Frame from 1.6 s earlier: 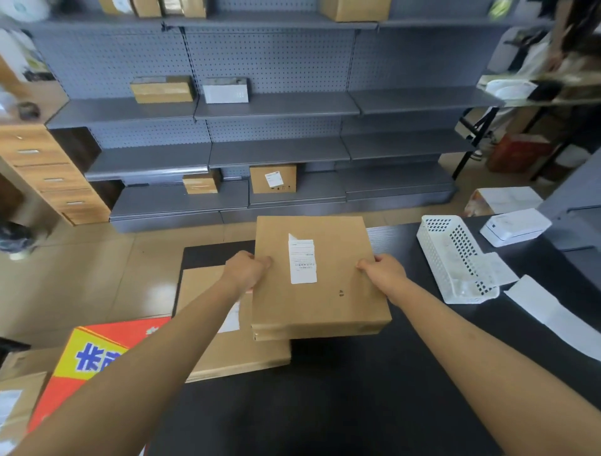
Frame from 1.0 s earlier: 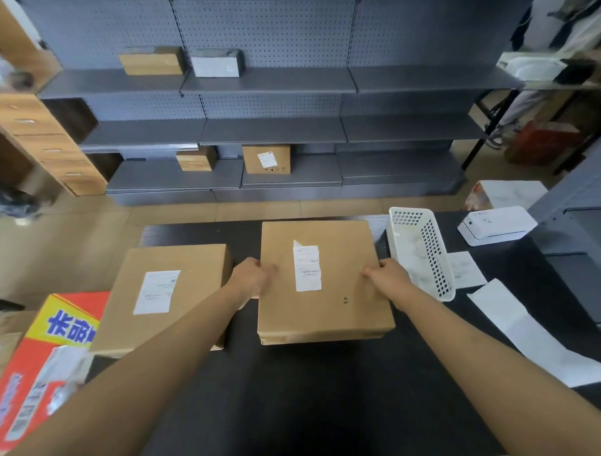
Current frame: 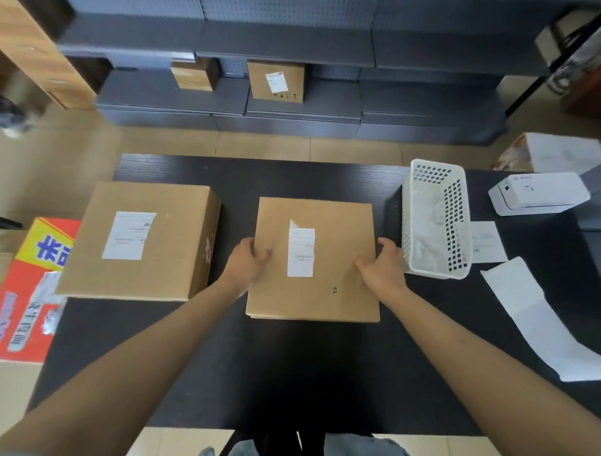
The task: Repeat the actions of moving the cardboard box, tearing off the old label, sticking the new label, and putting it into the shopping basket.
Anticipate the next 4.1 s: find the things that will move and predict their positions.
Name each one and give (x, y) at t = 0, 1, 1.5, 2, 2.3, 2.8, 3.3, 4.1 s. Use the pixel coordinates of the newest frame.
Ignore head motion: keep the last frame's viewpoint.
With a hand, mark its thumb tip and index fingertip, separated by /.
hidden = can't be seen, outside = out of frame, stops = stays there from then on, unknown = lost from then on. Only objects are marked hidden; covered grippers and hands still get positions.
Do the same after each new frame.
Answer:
narrow torn white label: (300, 251) (302, 251) (302, 250) (301, 246) (303, 238) (307, 216) (313, 213) (416, 211)
left hand: (270, 245)/(257, 240) (277, 248)/(258, 220) (277, 249)/(269, 222) stops
right hand: (357, 256)/(378, 240) (316, 269)/(315, 271) (311, 263)/(311, 264) (308, 258)/(308, 260) (315, 231)/(312, 233) (326, 206)/(322, 208) (336, 204)/(332, 202) (422, 217)/(422, 215)

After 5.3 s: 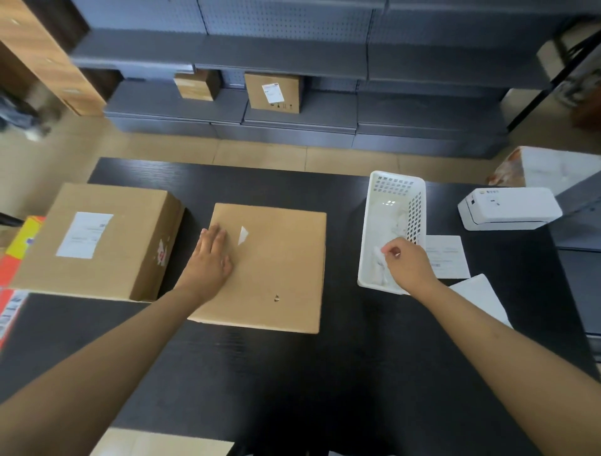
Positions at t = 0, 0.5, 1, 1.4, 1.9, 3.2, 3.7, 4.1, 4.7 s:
narrow torn white label: (381, 257) (365, 253) (370, 258) (374, 262) (379, 268) stops
long white label backing sheet: (485, 299) (485, 299) (485, 299) (485, 299) (485, 299) (498, 355) (559, 319) (560, 341) (551, 367)
left hand: (225, 256)/(218, 231) (224, 249)/(225, 229) (295, 229)/(298, 208) (397, 247)/(393, 227) (473, 262)/(469, 242) (475, 303)/(469, 292) (525, 292)/(523, 282) (575, 381)/(558, 347) (572, 377)/(541, 350)
right hand: (388, 251)/(381, 251) (354, 241)/(355, 247) (379, 248)/(380, 237) (489, 262)/(486, 250) (536, 273)/(530, 262) (518, 316)/(511, 313) (545, 265)/(512, 294) (537, 323)/(521, 308) (570, 388)/(547, 357)

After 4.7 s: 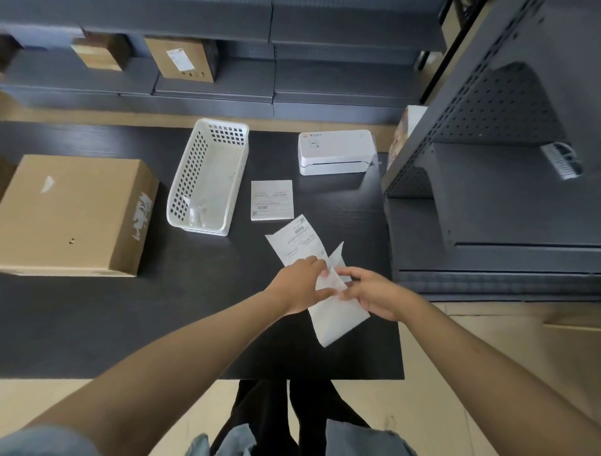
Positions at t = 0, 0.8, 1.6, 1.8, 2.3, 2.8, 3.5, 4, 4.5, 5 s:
long white label backing sheet: (321, 282) (320, 291) (321, 294) (322, 294) (337, 300) (336, 297) (312, 270) stops
square white shipping label: hidden hidden hidden hidden (320, 280) (256, 226) (306, 238) (186, 238) (87, 230) (58, 207)
left hand: (337, 289)/(327, 271) (333, 287)/(317, 286) (333, 289)/(318, 298) (329, 294)/(317, 301) (297, 278)/(293, 292) (246, 236)/(243, 246) (311, 275)/(305, 249) (134, 262)/(132, 236) outside/(5, 234) outside
right hand: (337, 299)/(328, 276) (333, 297)/(334, 280) (329, 300)/(327, 289) (328, 301)/(325, 293) (357, 298)/(352, 291) (372, 300)/(369, 291) (311, 241)/(311, 239) (201, 226)/(205, 225) (102, 224)/(107, 221) (69, 202)/(77, 199)

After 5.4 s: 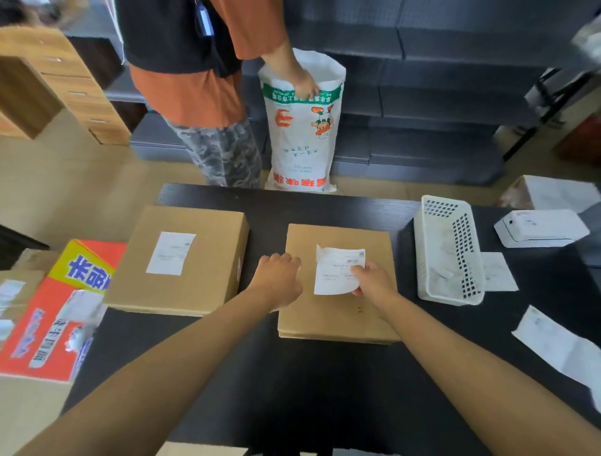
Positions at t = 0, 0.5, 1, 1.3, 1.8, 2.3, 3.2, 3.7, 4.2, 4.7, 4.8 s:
brown cardboard box: (338, 282) (338, 282) (338, 282) (338, 282) (338, 282) (338, 282) (339, 284) (354, 227) (448, 232) outside outside
square white shipping label: (339, 271) (337, 270) (341, 272) (335, 270) (338, 271) (338, 271) (338, 274) (354, 204) (464, 201) outside outside
left hand: (297, 277)/(298, 262) (312, 271)/(316, 259) (325, 278)/(330, 253) (325, 277)/(321, 250) (323, 277)/(320, 250) (324, 276)/(322, 250) (299, 272)/(280, 268) (302, 204)/(282, 198) (386, 181)/(368, 171) outside outside
right hand: (354, 265)/(351, 265) (353, 265)/(349, 267) (354, 265)/(359, 262) (341, 276)/(347, 244) (349, 279)/(358, 251) (354, 275)/(360, 249) (377, 279)/(394, 262) (402, 218)/(412, 206) (542, 239)/(562, 225) outside outside

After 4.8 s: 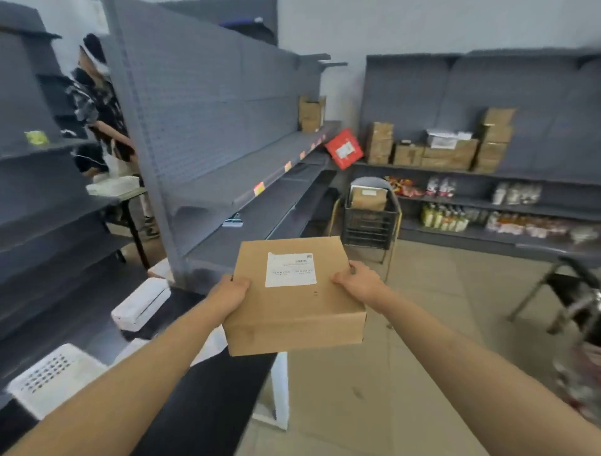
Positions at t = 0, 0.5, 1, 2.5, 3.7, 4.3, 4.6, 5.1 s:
brown cardboard box: (294, 293) (382, 266) (376, 231) (375, 181) (371, 192) (372, 204) (371, 210) (372, 203)
square white shipping label: (290, 270) (382, 250) (376, 218) (375, 175) (369, 194) hidden hidden hidden
left hand: (243, 276)/(240, 278) (345, 248)/(336, 249) (350, 215)/(344, 218) (360, 175)/(355, 178) (353, 187)/(354, 195) (362, 202)/(360, 203) (360, 206)/(356, 211) (360, 199)/(354, 199)
right hand: (331, 272)/(342, 265) (416, 256)/(425, 256) (401, 225)/(412, 226) (387, 179)/(394, 182) (386, 189)/(385, 196) (387, 203)/(387, 211) (385, 209)/(386, 216) (387, 202)/(388, 205)

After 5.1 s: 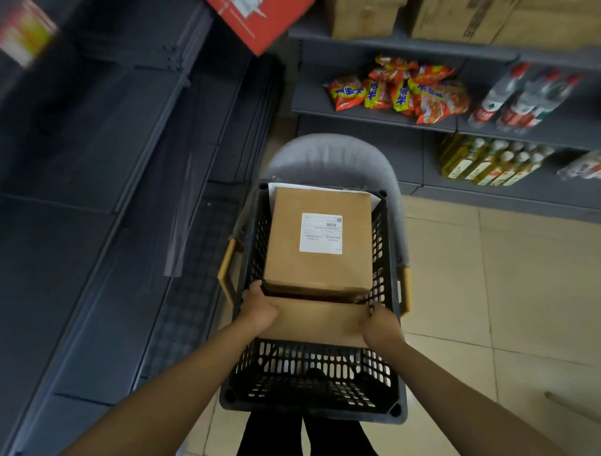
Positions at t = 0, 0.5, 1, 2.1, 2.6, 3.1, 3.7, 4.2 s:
left hand: (276, 304)/(262, 280) (245, 148)/(240, 106) (136, 203)/(121, 142) unknown
right hand: (367, 314)/(368, 308) (400, 161)/(403, 126) (367, 191)/(364, 137) unknown

